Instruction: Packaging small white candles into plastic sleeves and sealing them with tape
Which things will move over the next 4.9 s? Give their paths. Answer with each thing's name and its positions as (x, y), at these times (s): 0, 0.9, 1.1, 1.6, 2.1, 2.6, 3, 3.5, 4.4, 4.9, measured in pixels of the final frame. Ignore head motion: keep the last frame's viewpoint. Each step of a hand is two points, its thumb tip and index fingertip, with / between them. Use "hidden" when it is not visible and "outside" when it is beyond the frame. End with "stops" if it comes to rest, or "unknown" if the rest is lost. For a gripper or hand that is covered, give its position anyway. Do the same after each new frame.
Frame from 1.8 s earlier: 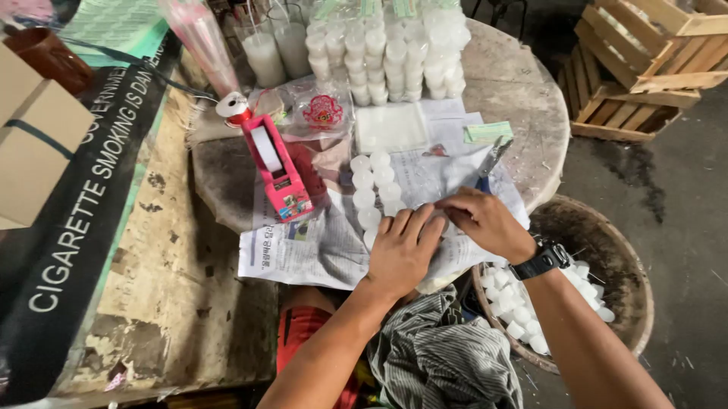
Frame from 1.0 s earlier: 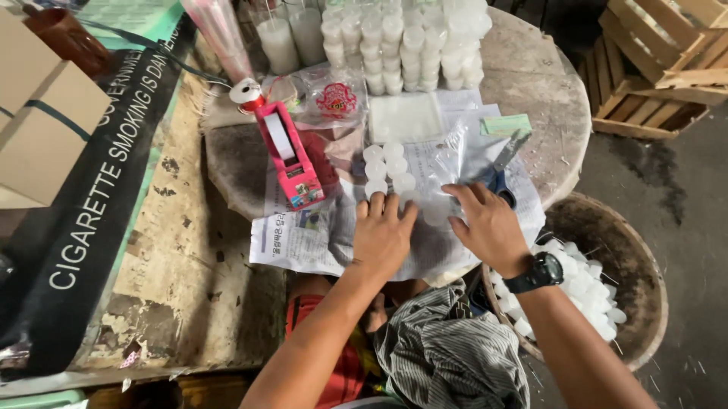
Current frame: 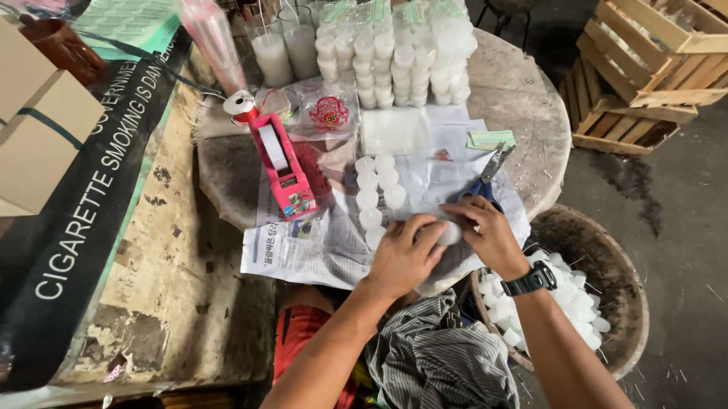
clear plastic sleeve: (446, 193) (451, 182) (444, 182) (445, 173) (440, 178) (434, 171) (437, 180) (439, 170) (417, 179) (411, 183)
small white candle: (448, 233) (432, 211) stops
small white candle: (375, 237) (380, 237) (381, 236) (399, 231) (420, 225) (409, 211) stops
small white candle: (371, 218) (371, 218) (371, 218) (371, 218) (371, 218) (368, 218) (375, 214) (393, 215) (435, 216) (435, 216)
small white candle: (367, 199) (367, 199) (367, 199) (367, 199) (367, 199) (367, 199) (367, 199) (367, 199) (366, 194) (388, 209)
left hand: (443, 242)/(445, 224) (428, 223)/(427, 219) (387, 252)/(378, 224) (421, 239)/(426, 217) (409, 223)/(415, 213) (394, 232)/(387, 212) (380, 228)/(371, 210) (435, 238)/(435, 233) (373, 207)/(364, 187) (424, 255)/(418, 243)
right hand: (464, 224)/(443, 205) (452, 234)/(449, 209) (444, 233)/(444, 202) (442, 217)/(432, 209) (426, 240)/(432, 212) (434, 225)/(441, 202) (449, 236)/(452, 212) (456, 234)/(443, 217) (438, 231)/(439, 208) (423, 220)/(422, 219)

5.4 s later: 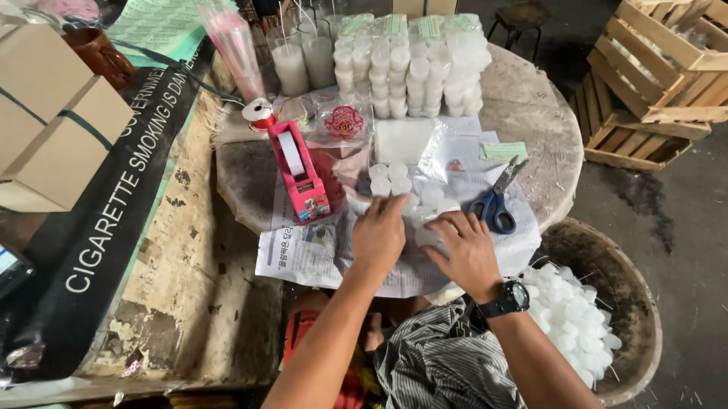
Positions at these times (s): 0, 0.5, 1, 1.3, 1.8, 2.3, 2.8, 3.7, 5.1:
clear plastic sleeve: (430, 182) (433, 195) (439, 189) (445, 187) (436, 190) (441, 190) (439, 199) (440, 192) (436, 196)
small white candle: (431, 195) (431, 195) (431, 195) (431, 195) (432, 191) (439, 176) (425, 171) stops
small white candle: (448, 208) (448, 208) (448, 208) (448, 208) (453, 194) (459, 179) (443, 176) stops
small white candle: (424, 216) (424, 216) (424, 216) (424, 216) (428, 211) (434, 195) (423, 186) stops
small white candle: (451, 225) (451, 225) (451, 225) (451, 225) (450, 212) (452, 198) (444, 192) stops
small white candle: (425, 236) (425, 236) (427, 235) (427, 234) (429, 232) (434, 212) (420, 201) stops
small white candle: (408, 203) (410, 217) (433, 231) (448, 240) (449, 231) (454, 215) (444, 208) stops
left hand: (399, 213)/(405, 199) (420, 230)/(405, 209) (445, 248)/(449, 245) (437, 245)/(433, 234) (427, 254)/(411, 237) (434, 243)/(422, 233) (394, 198)/(384, 175) (422, 234)/(422, 234) (441, 241)/(443, 236)
right hand: (427, 248)/(429, 227) (452, 245)/(449, 222) (470, 237)/(460, 232) (455, 255)/(462, 235) (447, 249)/(465, 235) (443, 237)/(454, 225) (452, 238)/(452, 214) (442, 217)/(440, 216) (460, 243)/(455, 235)

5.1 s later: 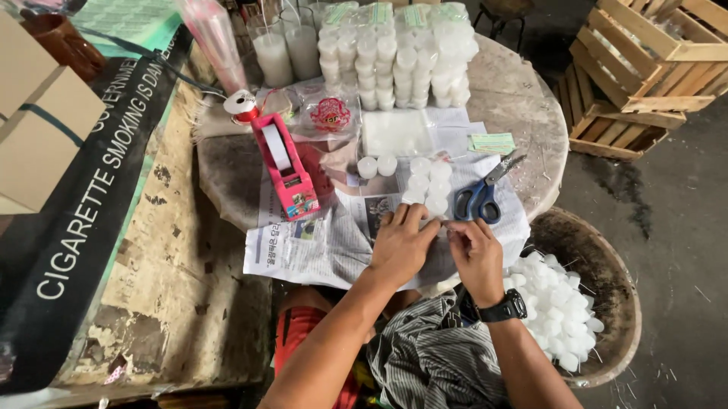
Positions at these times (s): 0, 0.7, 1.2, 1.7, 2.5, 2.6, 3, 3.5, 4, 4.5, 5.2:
clear plastic sleeve: (428, 186) (425, 196) (426, 189) (424, 187) (419, 186) (423, 188) (418, 186) (422, 180) (422, 181) (424, 197) (418, 206)
small white candle: (421, 167) (421, 167) (421, 167) (421, 167) (421, 167) (421, 167) (421, 167) (421, 167) (421, 167) (422, 160) (405, 171)
small white candle: (440, 172) (440, 172) (440, 172) (440, 172) (440, 172) (440, 172) (440, 172) (440, 172) (440, 172) (438, 164) (424, 170)
small white candle: hidden (422, 204) (422, 204) (422, 204) (422, 204) (422, 204) (422, 204) (422, 204) (422, 204) (428, 215) (417, 222)
small white candle: (394, 179) (394, 179) (394, 179) (394, 179) (394, 179) (394, 179) (394, 179) (394, 179) (394, 179) (443, 213) (436, 219)
small white candle: (367, 167) (372, 170) (415, 235) (413, 232) (418, 218) (418, 218) hidden hidden hidden (419, 234) (409, 238)
small white candle: (387, 165) (387, 165) (387, 165) (387, 165) (391, 164) (394, 162) (431, 225) (436, 227) (439, 229) (443, 231) (431, 239)
left hand: (434, 231)/(436, 226) (376, 182)/(369, 161) (424, 249)/(420, 233) (401, 229)/(398, 227) (389, 173)/(390, 159) (394, 173)/(394, 160) (434, 234)/(426, 220) (436, 239)/(436, 237) (428, 234)/(408, 217) (414, 254)/(402, 237) (411, 257)/(399, 259)
right hand: (453, 233)/(448, 225) (445, 240)/(453, 215) (443, 240)/(443, 212) (416, 247)/(426, 228) (422, 229)/(431, 218) (434, 228)/(446, 214) (448, 231)/(449, 217) (457, 234)/(449, 225) (441, 244)/(461, 230) (436, 246)/(455, 254) (432, 261)/(441, 265)

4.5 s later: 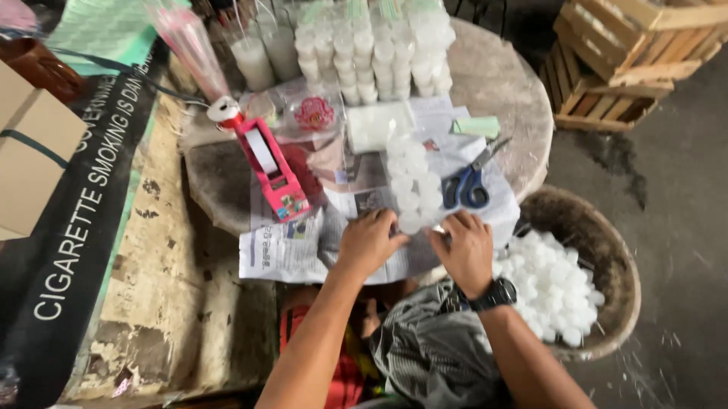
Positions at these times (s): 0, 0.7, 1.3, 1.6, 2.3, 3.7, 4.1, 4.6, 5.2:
clear plastic sleeve: (413, 185) (407, 195) (400, 195) (398, 197) (398, 197) (394, 188) (393, 195) stops
small white candle: (397, 149) (387, 161) (379, 162) (384, 156) stops
small white candle: (414, 151) (406, 158) (398, 159) (403, 154) stops
small white candle: (398, 166) (390, 178) (381, 179) (384, 172) (384, 172) (377, 167) (383, 173) stops
small white candle: (419, 167) (411, 174) (401, 174) (404, 171) (404, 171) (398, 166) (404, 173) stops
small white candle: (402, 184) (399, 193) (392, 193) (388, 187) (388, 187) (381, 181) (384, 190) stops
small white candle: (428, 183) (421, 189) (414, 189) (409, 186) (409, 186) (402, 181) (406, 190) stops
small white candle: (407, 202) (402, 210) (396, 209) (389, 204) (389, 204) (388, 197) (386, 207) stops
small white candle: (431, 200) (425, 207) (419, 206) (411, 203) (411, 203) (410, 198) (409, 208) stops
small white candle: (409, 223) (400, 227) (390, 226) (387, 226) (387, 226) (386, 215) (386, 223) (383, 223) (386, 228)
small white candle: (432, 217) (421, 226) (412, 227) (411, 227) (411, 227) (408, 215) (409, 221) (408, 222) (411, 229)
left hand: (406, 242)/(392, 227) (402, 245)/(390, 249) (398, 247)/(389, 252) (373, 228)/(369, 220) (355, 170)/(350, 145) (385, 234)/(379, 237) (355, 163)/(353, 154) (369, 150)/(369, 137) (329, 248)/(352, 248)
right hand: (426, 233)/(446, 239) (424, 247)/(433, 251) (413, 255)/(423, 251) (456, 213)/(441, 214) (436, 166)/(437, 140) (408, 238)/(414, 241) (458, 161)/(455, 140) (406, 146)/(407, 137) (494, 120)/(509, 120)

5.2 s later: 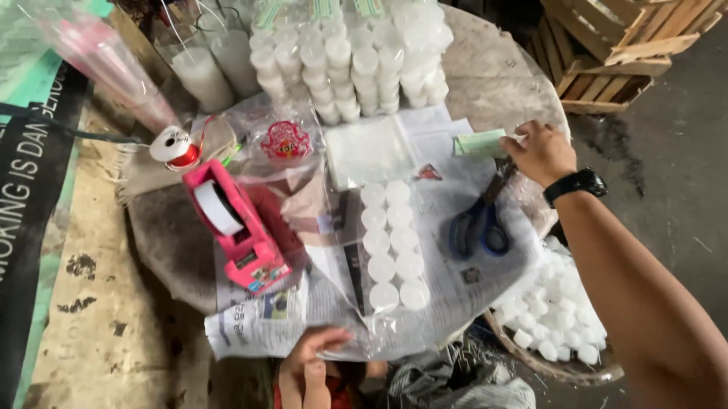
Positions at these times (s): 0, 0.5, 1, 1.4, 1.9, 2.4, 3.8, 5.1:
green paper label: (482, 142) (492, 126) (421, 405) (404, 405) outside (404, 353) (398, 289) (399, 265)
left hand: (314, 355)/(344, 333) (325, 338)/(341, 322) (357, 404)/outside outside outside/(386, 402) (390, 384)/(397, 401) (402, 330)/(412, 342) (424, 328)/(410, 281)
right hand: (503, 137)/(518, 134) (514, 117)/(511, 111) (459, 392)/(438, 396) (507, 372)/(507, 350) outside/(427, 369) (423, 332)/(413, 316) (429, 358)/(415, 348) (430, 356)/(413, 350)

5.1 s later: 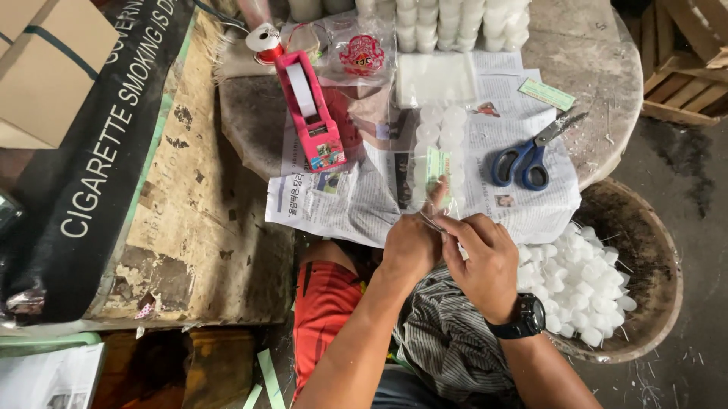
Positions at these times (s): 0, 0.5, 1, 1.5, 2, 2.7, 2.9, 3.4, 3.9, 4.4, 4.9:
clear plastic sleeve: (439, 165) (439, 172) (432, 172) (440, 218) (443, 206) (421, 194) (415, 192) (403, 189) (412, 188) stops
green paper label: (437, 173) (438, 178) (436, 183) (459, 227) hidden hidden hidden hidden hidden hidden hidden
small white candle: (431, 116) (427, 120) (418, 128) hidden hidden hidden (365, 180) (362, 177) stops
small white candle: (455, 117) (451, 120) (441, 127) hidden hidden hidden (365, 204) (364, 202) stops
small white candle: (428, 134) (425, 138) (417, 147) hidden hidden (389, 176) stops
small white candle: (453, 136) (451, 141) (443, 147) hidden hidden (394, 206) (391, 202) (391, 200) (387, 195) stops
small white candle: (423, 152) (422, 158) hidden hidden hidden (412, 181) (411, 177) stops
small white candle: (453, 156) (455, 160) (446, 181) (439, 199) (432, 216) (420, 205) (416, 203) (414, 201) (412, 195) (413, 199) (412, 203)
small white candle: (420, 172) (421, 178) (435, 187) (449, 195) (462, 203) (437, 183) (435, 181) stops
small white candle: (455, 175) (456, 181) (458, 197) (459, 211) (460, 225) (443, 206) (440, 206) (437, 204) (438, 198) (444, 200) (437, 203)
small white candle: hidden (423, 203) (447, 203) (470, 203) (492, 203) (460, 182) (460, 183) (459, 180) (457, 177) stops
small white candle: hidden (453, 206) (465, 213) (477, 220) (488, 226) (468, 207) (465, 206) (465, 204) (465, 202) (468, 201) (461, 196)
left hand: (447, 221)/(445, 184) (419, 229)/(411, 212) (434, 241)/(433, 244) (436, 248)/(457, 215) (412, 212)/(441, 192) (381, 219)/(393, 184) (363, 216)/(357, 182) (396, 219)/(390, 196) (362, 218)/(349, 210) (350, 210)/(349, 208) (347, 212)/(355, 212)
right hand: (450, 231)/(437, 220) (461, 250)/(469, 220) (426, 236)/(429, 215) (505, 252)/(485, 255) (515, 187)/(499, 185) (510, 187)/(513, 153) (476, 199)/(464, 175) (457, 197)/(446, 175) (469, 218)/(481, 193) (482, 219)/(481, 209) (480, 211)/(477, 211)

